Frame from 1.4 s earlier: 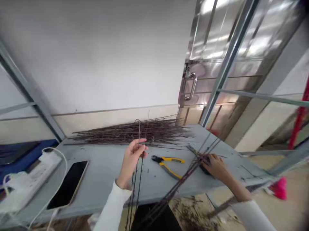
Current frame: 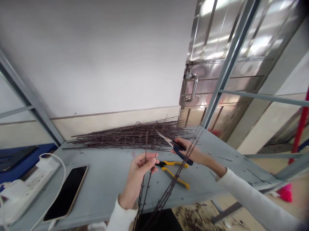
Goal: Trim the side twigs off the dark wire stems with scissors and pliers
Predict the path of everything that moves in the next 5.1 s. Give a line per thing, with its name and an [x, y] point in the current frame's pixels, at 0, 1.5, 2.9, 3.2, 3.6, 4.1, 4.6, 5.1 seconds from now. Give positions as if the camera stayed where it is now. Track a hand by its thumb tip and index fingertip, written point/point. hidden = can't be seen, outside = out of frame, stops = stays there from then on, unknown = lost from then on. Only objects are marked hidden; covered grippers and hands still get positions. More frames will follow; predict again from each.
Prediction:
scissors with dark blue handles: [175, 146] [190, 157] [161, 153] [159, 152] [162, 153] [171, 173] [171, 174] [174, 177]
dark branched wire stem: [152, 189] [143, 207] [148, 200] [149, 199] [148, 198] [147, 198] stops
left hand: [156, 158]/[157, 156] [144, 153]/[145, 147] [156, 159]/[155, 157] [162, 169]/[153, 155] [155, 162]/[156, 160] [150, 157]/[149, 152] [155, 160]/[155, 157] [153, 162]/[154, 162]
right hand: [171, 151]/[176, 148] [183, 157]/[183, 157] [154, 152]/[157, 150] [152, 149]/[157, 145] [155, 147]/[158, 144] [166, 168]/[170, 165] [165, 168]/[175, 163] [166, 168]/[182, 165]

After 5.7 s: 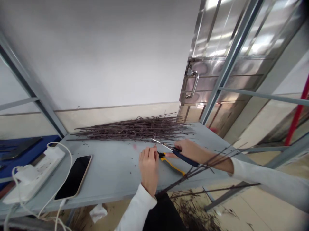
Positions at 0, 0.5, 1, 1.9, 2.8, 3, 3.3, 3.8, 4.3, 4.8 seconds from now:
yellow-handled cutting pliers: [170, 162] [170, 162] [170, 162] [170, 162] [170, 162] [170, 162] [169, 159] [168, 153] [168, 145] [166, 146]
dark branched wire stem: [162, 191] [158, 192] [148, 188] [154, 194] [163, 194] [164, 194] [164, 195] [162, 192] stops
left hand: [154, 151]/[158, 153] [153, 152]/[157, 152] [154, 149]/[153, 149] [152, 151]/[154, 153] [149, 148]/[148, 145] [150, 148]/[149, 146] [150, 149]/[149, 146] [149, 147]/[149, 145] [150, 147]/[151, 145] [152, 149]/[153, 148]
right hand: [166, 155]/[181, 154] [163, 154]/[177, 150] [163, 156]/[171, 150] [164, 154]/[176, 149] unknown

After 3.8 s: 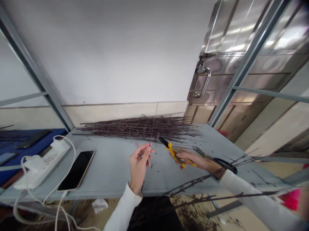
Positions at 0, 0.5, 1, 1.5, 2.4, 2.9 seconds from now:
yellow-handled cutting pliers: [171, 156] [171, 147] [169, 148] [165, 148] [165, 159] hidden
dark branched wire stem: [162, 196] [160, 196] [161, 197] [147, 185] [165, 210] [163, 199]
left hand: [150, 148]/[151, 145] [152, 148]/[153, 145] [154, 149]/[155, 148] [155, 151]/[154, 150] [151, 150]/[153, 149] [158, 152]/[160, 152]

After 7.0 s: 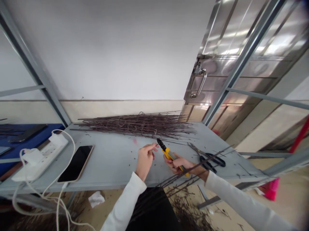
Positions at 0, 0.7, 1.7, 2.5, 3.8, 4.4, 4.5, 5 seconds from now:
yellow-handled cutting pliers: hidden [170, 149] [169, 148] [171, 153] [173, 152] [177, 176] [181, 166] [263, 157]
dark branched wire stem: [159, 189] [162, 193] [162, 194] [159, 195] [138, 191] [134, 191] [134, 191] [135, 188]
left hand: [152, 149]/[159, 146] [157, 148]/[162, 148] [158, 150]/[162, 151] [156, 154]/[158, 163] [161, 156]/[161, 160] [160, 154]/[160, 160] [158, 153]/[158, 158] [155, 150]/[156, 152]

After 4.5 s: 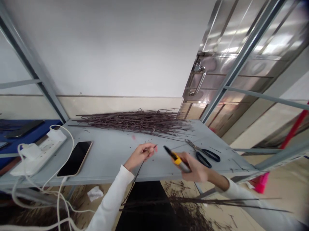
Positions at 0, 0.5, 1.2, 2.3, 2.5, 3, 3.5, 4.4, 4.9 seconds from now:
yellow-handled cutting pliers: [179, 161] [256, 152] [168, 153] [171, 155] stops
dark branched wire stem: [133, 185] [134, 181] [134, 182] [147, 185] [146, 179] [151, 175] [150, 171] [144, 168] [139, 165]
left hand: [156, 148]/[157, 153] [154, 146]/[154, 148] [151, 144]/[152, 145] [145, 147]/[146, 146] [147, 151]/[148, 149] [156, 158]/[156, 154] [156, 161]/[155, 159] [151, 154]/[148, 152] [142, 145]/[142, 144]
right hand: [183, 177]/[181, 167] [228, 147]/[237, 147] [169, 162]/[168, 152] [164, 179]/[162, 176] [157, 169]/[153, 169] [149, 160]/[145, 158] [150, 159]/[146, 159] [144, 164]/[141, 161] [140, 154]/[137, 151]

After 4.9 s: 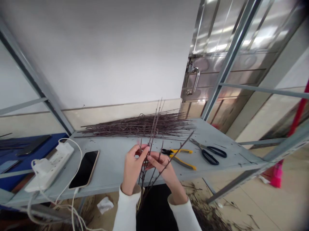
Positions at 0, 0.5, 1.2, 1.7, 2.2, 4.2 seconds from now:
scissors with dark blue handles: [206, 150] [206, 150] [206, 150] [206, 150] [206, 150] [163, 135]
dark branched wire stem: [147, 168] [149, 169] [152, 166] [152, 162] [150, 168] [148, 162]
left hand: [148, 148]/[148, 147] [144, 145]/[144, 148] [137, 144]/[138, 149] [151, 147]/[148, 154] [142, 143]/[143, 145] [143, 138]/[147, 141]
right hand: [148, 157]/[143, 154] [155, 156]/[153, 156] [156, 153]/[154, 155] [149, 156]/[150, 159] [154, 154]/[154, 156] [159, 139]/[158, 130]

